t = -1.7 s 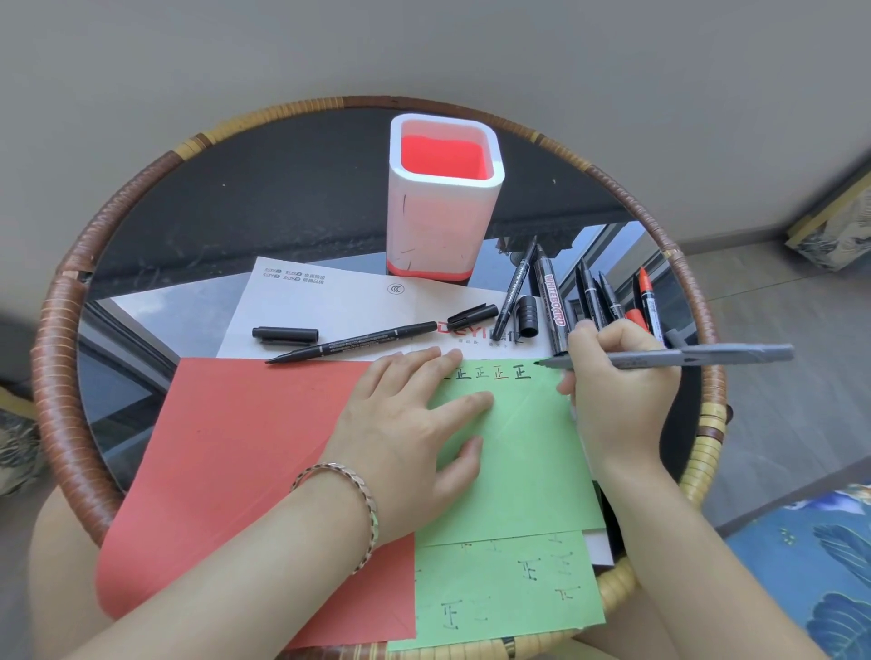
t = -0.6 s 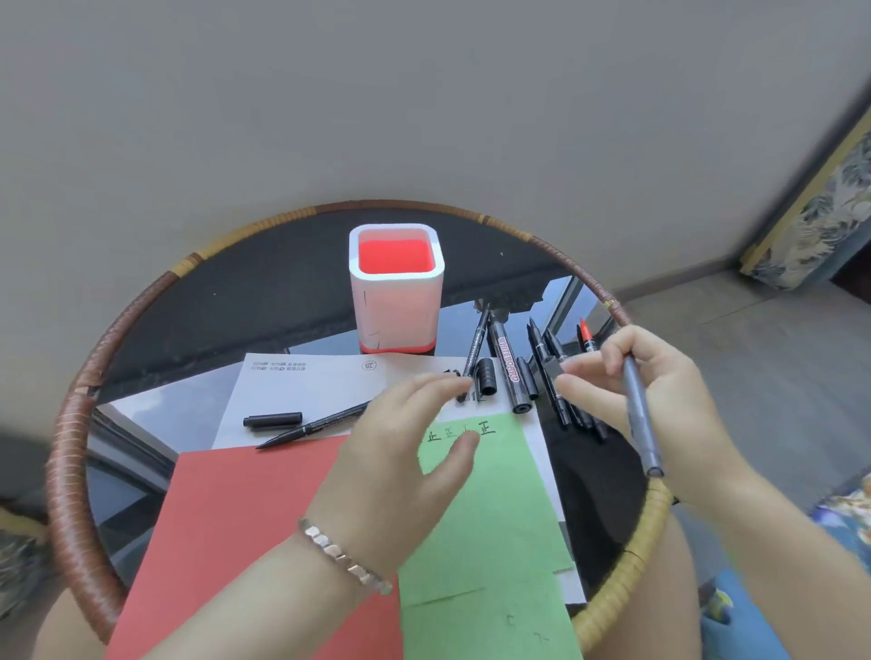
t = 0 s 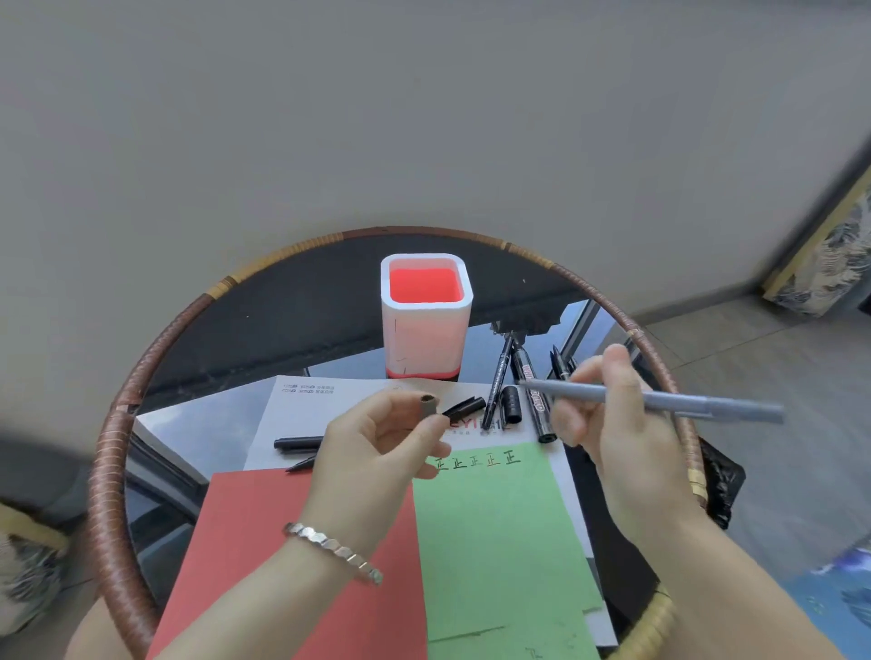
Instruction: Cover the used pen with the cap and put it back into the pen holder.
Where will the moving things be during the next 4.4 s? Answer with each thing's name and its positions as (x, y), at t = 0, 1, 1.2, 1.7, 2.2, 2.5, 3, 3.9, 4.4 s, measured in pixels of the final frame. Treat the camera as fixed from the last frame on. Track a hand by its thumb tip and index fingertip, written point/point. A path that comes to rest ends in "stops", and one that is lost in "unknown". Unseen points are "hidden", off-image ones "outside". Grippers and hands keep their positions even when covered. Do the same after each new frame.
gray pen: (653, 401) (584, 419) (603, 416) (483, 297) (412, 276) (470, 286) stops
gray pen cap: (427, 407) (462, 435) (477, 421) (387, 304) hidden hidden hidden hidden hidden
red marker: (614, 373) (614, 373) (614, 373) (614, 373) (621, 391) (662, 385) (695, 392) (524, 408) (531, 427)
red marker cap: (610, 404) (610, 404) (610, 404) (610, 404) (610, 404) (610, 404) (634, 370) (381, 374) (448, 406)
left hand: (441, 415)/(447, 404) (493, 444)/(502, 434) (500, 422)/(515, 395) (424, 279)/(427, 288) (425, 281)/(424, 252) (612, 383)/(598, 348) (654, 354)/(646, 348) (378, 356)/(393, 355) (452, 391)/(449, 390)
right hand: (603, 343)/(567, 394) (566, 366)/(509, 425) (603, 368)/(535, 421) (551, 422)/(539, 378) (629, 423)/(626, 392) (684, 412)/(659, 392) (706, 421)/(687, 401) (539, 431)/(521, 398) (536, 442)/(520, 405)

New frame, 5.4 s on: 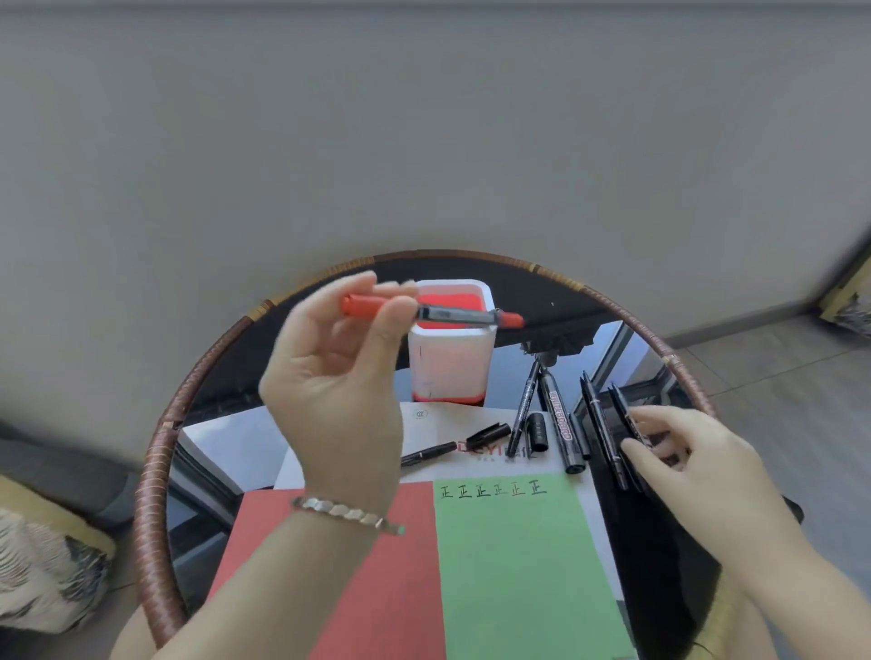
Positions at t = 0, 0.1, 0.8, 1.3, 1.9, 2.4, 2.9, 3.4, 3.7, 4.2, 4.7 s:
red marker: (438, 313) (412, 274) (485, 314) stops
red marker cap: (370, 306) (367, 272) hidden hidden hidden hidden hidden hidden hidden hidden hidden
thin black marker: (627, 419) (631, 421) (639, 431) (704, 432) (591, 412) (550, 454) (539, 485) (541, 482) (526, 447) (472, 335) (430, 316)
black marker cap: hidden hidden hidden (688, 458) (430, 397) (425, 432) (461, 472) (489, 483) (467, 435) (445, 354) hidden
thin black marker: (603, 431) (603, 431) (603, 431) (603, 431) (603, 431) (603, 431) (603, 431) (603, 431) (603, 431) (694, 419) (643, 419)
left hand: (418, 294)/(385, 273) (398, 268)/(368, 225) (592, 432)/(610, 415) (720, 483)/(708, 451) (428, 401)/(442, 393) (426, 426)/(446, 425) (499, 458)/(500, 472) (537, 480)/(517, 466) (529, 434)/(505, 445) (485, 347)/(494, 329) (450, 309)/(431, 272)
right hand: (619, 440)/(613, 403) (630, 440)/(630, 412) (638, 450)/(646, 469) (682, 448)/(674, 453) (612, 432)/(601, 427) (592, 452)/(560, 455) (566, 482)/(551, 487) (583, 510)/(555, 494) (550, 446)/(543, 463) (686, 447)/(684, 416) (656, 450)/(626, 419)

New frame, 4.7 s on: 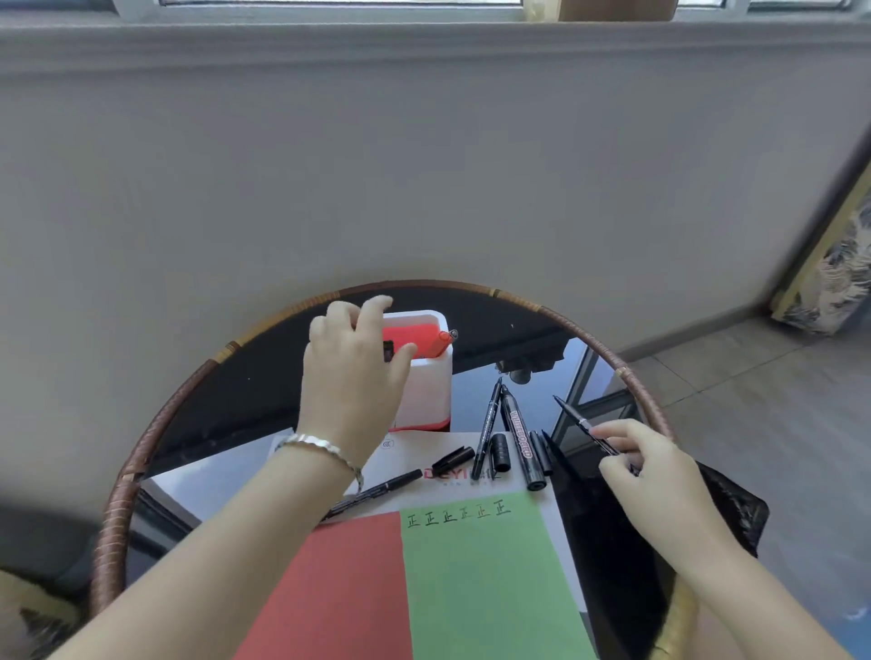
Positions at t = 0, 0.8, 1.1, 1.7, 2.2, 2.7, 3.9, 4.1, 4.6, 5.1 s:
thin black marker: (388, 350) (420, 349) stops
thin black marker: (595, 433) (637, 447) (587, 439) (479, 481) (474, 494) (457, 495) (380, 347) stops
black marker cap: (540, 453) (529, 412) (424, 423) (355, 454) (399, 471) (394, 472) hidden hidden hidden hidden
thick whiteboard marker: (521, 438) (521, 438) (521, 438) (521, 438) (521, 438) (521, 438) (559, 424) (594, 440) (572, 449) (513, 500)
thick black marker cap: (499, 452) (499, 452) (499, 452) (499, 452) (499, 452) (499, 452) (499, 452) (498, 452) (439, 450) (399, 487)
left hand: (406, 342)/(386, 308) (556, 421)/(547, 377) (428, 421)/(428, 387) (355, 452)/(357, 431) (416, 469)/(401, 450) (433, 491)/(399, 472) (484, 437)/(481, 415) (497, 448)/(503, 420) (449, 440)/(460, 430) (422, 490)/(430, 476)
right hand: (610, 462)/(579, 434) (630, 466)/(616, 450) (577, 460)/(571, 449) (491, 497)/(470, 461) (479, 516)/(464, 493) (448, 511)/(449, 478) (577, 450)/(554, 436) (615, 457)/(583, 442) (581, 461)/(576, 467) (511, 523)/(496, 491)

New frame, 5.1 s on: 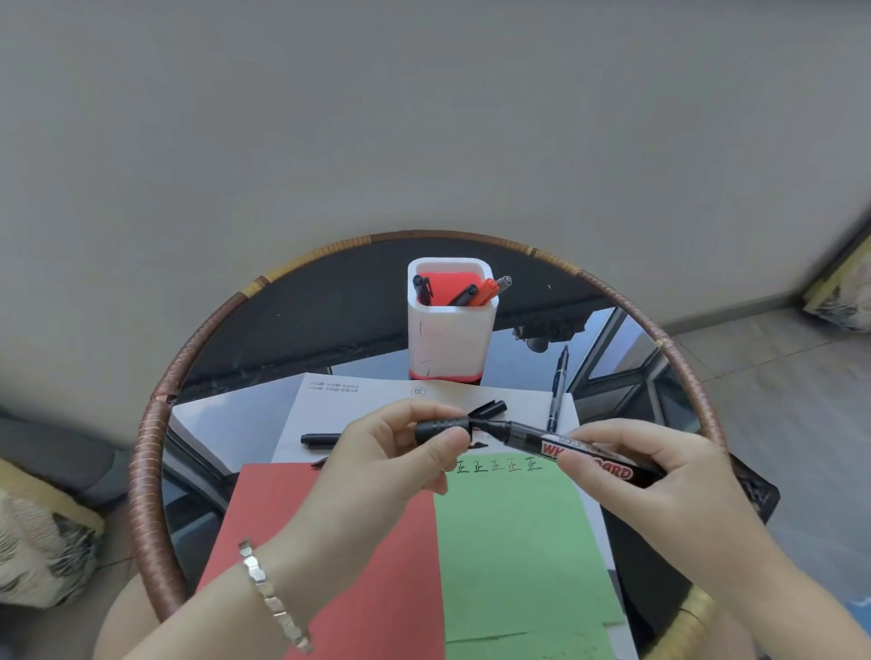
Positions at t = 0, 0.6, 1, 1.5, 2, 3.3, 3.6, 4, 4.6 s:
thick whiteboard marker: (572, 452) (551, 470) (593, 463) hidden hidden hidden hidden hidden hidden
thick black marker cap: (442, 430) (467, 462) (518, 435) hidden hidden hidden hidden hidden hidden
thin black marker: (558, 389) (558, 389) (558, 389) (558, 389) (696, 408) (548, 462) (543, 451) (497, 446) (459, 263)
black marker cap: (487, 410) (487, 410) (496, 410) (506, 410) (487, 408) (486, 456) (482, 442) (464, 428) hidden
left hand: (469, 435)/(474, 423) (518, 488)/(525, 447) (547, 415)/(546, 431) (474, 447)/(495, 423) (495, 404)/(515, 391) (511, 462)/(507, 449) (516, 456)/(507, 438) (462, 445)/(470, 387) (336, 418)/(350, 416)
right hand: (567, 475)/(550, 442) (542, 507)/(520, 461) (595, 474)/(574, 465) (753, 413)/(768, 396) (661, 416)/(657, 391) (533, 475)/(525, 458) (521, 462)/(518, 451) (497, 454)/(488, 453) (443, 249)/(448, 250)

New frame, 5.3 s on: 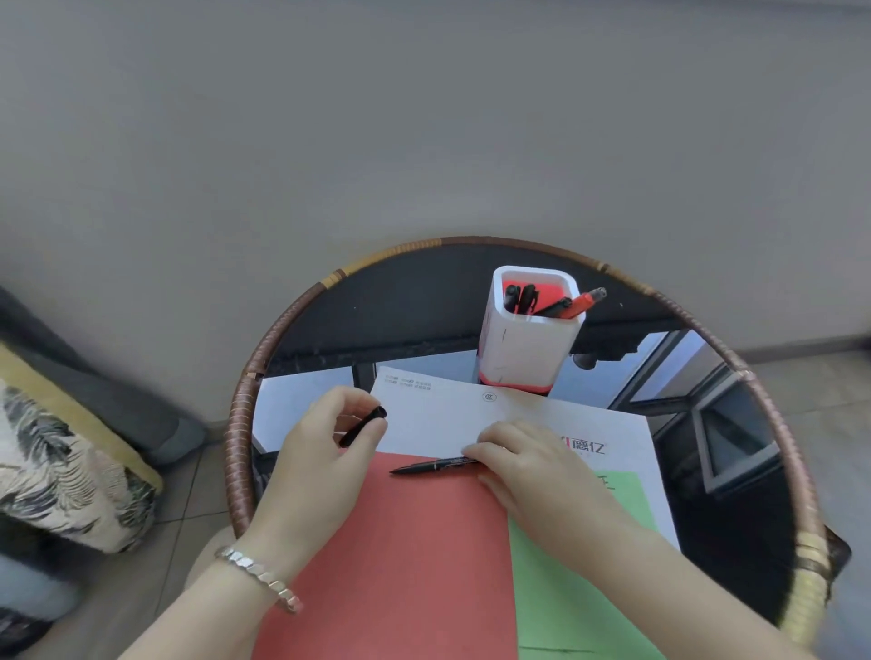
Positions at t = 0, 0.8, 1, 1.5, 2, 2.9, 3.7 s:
thin black marker: (442, 464) (599, 458) (596, 465) (567, 470) (593, 423) (585, 262) (562, 297)
black marker cap: (362, 426) (459, 432) (472, 438) (509, 456) (541, 403) hidden hidden
left hand: (384, 416)/(393, 414) (487, 431)/(498, 418) (499, 439)/(512, 429) (549, 469)/(563, 464) (575, 416)/(586, 410) (540, 310)/(525, 272) (529, 304)/(522, 259)
right hand: (485, 479)/(469, 466) (598, 476)/(585, 456) (593, 486)/(579, 466) (568, 475)/(557, 452) (621, 447)/(576, 424) (569, 266)/(560, 270) (592, 273)/(574, 264)

